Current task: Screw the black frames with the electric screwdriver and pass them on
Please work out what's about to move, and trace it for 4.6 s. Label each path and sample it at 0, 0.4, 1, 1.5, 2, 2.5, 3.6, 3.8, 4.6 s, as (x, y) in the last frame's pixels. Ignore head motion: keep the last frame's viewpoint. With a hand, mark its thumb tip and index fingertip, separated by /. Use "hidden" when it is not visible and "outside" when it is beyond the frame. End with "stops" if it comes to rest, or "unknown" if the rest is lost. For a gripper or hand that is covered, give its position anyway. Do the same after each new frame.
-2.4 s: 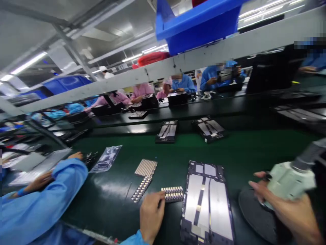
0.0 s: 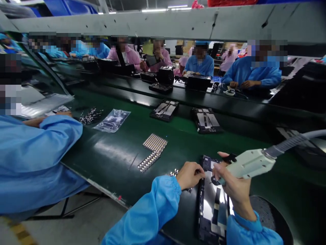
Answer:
white electric screwdriver: (249, 165) (228, 160) (222, 163) outside (313, 211) (306, 207) (222, 153) (221, 155) (225, 154)
short strip of metal clips: (178, 178) (178, 178) (178, 178) (186, 177) (193, 178) (186, 175) (180, 178) (180, 176) (183, 177)
left hand: (205, 176)/(207, 178) (203, 176)/(202, 174) (189, 163)/(190, 162) (173, 172)/(172, 170) (178, 174)/(172, 168) (173, 171)/(170, 173) (178, 170)/(179, 170) (176, 171)/(177, 168) (220, 239)/(218, 232)
right hand: (214, 163)/(219, 152) (203, 159)/(208, 151) (199, 160)/(204, 156) (266, 184)/(275, 179) (271, 192)/(277, 190) (271, 194)/(276, 198) (200, 153)/(204, 149) (199, 155)/(204, 153) (204, 153)/(206, 147)

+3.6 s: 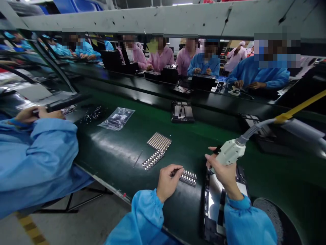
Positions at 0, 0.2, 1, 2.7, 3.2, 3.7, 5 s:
white electric screwdriver: (229, 154) (227, 155) (232, 154) hidden hidden (243, 167) (316, 210)
black tablet frame: (220, 203) (220, 203) (223, 200) (201, 110) (196, 108) stops
black tablet frame: (182, 112) (182, 112) (182, 112) (182, 112) (164, 97) (195, 109) (234, 207)
left hand: (183, 169)/(184, 169) (181, 170)/(182, 167) (225, 240)/(223, 233) (186, 126)/(189, 123) (154, 112)/(158, 107) (161, 113)/(166, 108) outside/(246, 240)

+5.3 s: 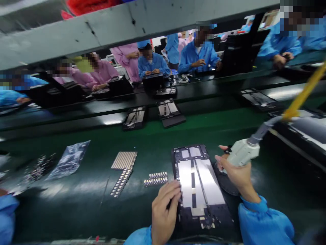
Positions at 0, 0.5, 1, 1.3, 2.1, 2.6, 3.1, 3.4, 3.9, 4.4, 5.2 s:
white electric screwdriver: (241, 154) (215, 148) (188, 146) (186, 146) (182, 149) (260, 147) (248, 155) (243, 156) (231, 145) (182, 140) (184, 141)
black tablet frame: (199, 186) (199, 186) (199, 186) (199, 186) (199, 186) (199, 186) (199, 186) (199, 186) (199, 186) (199, 186) (190, 185)
left hand: (177, 193)/(181, 190) (179, 171)/(180, 171) (177, 168)/(179, 170) (179, 170)/(176, 169) (155, 182)/(153, 172) (154, 180)/(152, 176) (159, 188)/(159, 190) (158, 189)/(163, 184) (166, 182)/(168, 182) (168, 182)/(167, 185) (189, 216)/(195, 213)
right hand: (218, 154)/(222, 149) (183, 158)/(186, 147) (168, 154)/(172, 145) (167, 155)/(170, 146) (164, 156)/(168, 151) (224, 152)/(234, 149) (220, 155)/(224, 151) (216, 157)/(222, 152) (195, 152)/(200, 141) (165, 151)/(168, 143) (164, 151)/(168, 142)

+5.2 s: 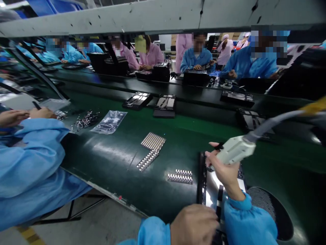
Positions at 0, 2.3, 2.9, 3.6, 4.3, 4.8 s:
white electric screwdriver: (235, 150) (295, 183) outside (311, 202) (310, 203) outside
black tablet frame: (220, 195) (164, 105) stops
black tablet frame: (166, 103) hidden (215, 178) (217, 185) (218, 187) (227, 194)
right hand: (206, 150)/(211, 143) (265, 171)/(263, 166) (280, 186)/(286, 189) (269, 185)/(274, 185) (267, 185)/(273, 199) (291, 191)/(297, 210)

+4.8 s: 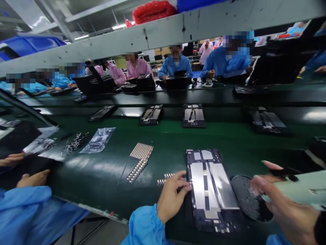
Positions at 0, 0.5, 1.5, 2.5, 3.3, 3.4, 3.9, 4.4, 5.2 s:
white electric screwdriver: (301, 191) (232, 153) (204, 148) (246, 154) (272, 182) (272, 182) (307, 187) (199, 143) (202, 142)
short strip of metal clips: (165, 180) (165, 180) (165, 180) (172, 181) (170, 179) (169, 178) (173, 179) stops
left hand: (188, 184)/(192, 185) (192, 173)/(192, 173) (191, 171)/(189, 167) (168, 182)/(165, 177) (168, 178)/(164, 173) (168, 178)/(165, 173) (167, 178)/(168, 179) (168, 178)/(172, 175) (166, 174)/(170, 173)
right hand: (254, 174)/(262, 191) (199, 159)/(203, 150) (182, 154)/(187, 145) (207, 161)/(213, 148) (240, 177)/(245, 172) (239, 177)/(244, 172) (238, 171)/(241, 172) (180, 150)/(184, 143) (181, 150)/(185, 142)

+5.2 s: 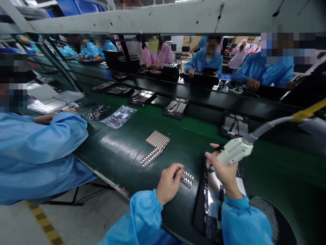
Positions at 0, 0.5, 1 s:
white electric screwdriver: (234, 151) (240, 154) (238, 155)
short strip of metal clips: (186, 178) (175, 173) (175, 173)
left hand: (182, 170)/(186, 170) (205, 178)/(209, 177) (205, 178)/(207, 178)

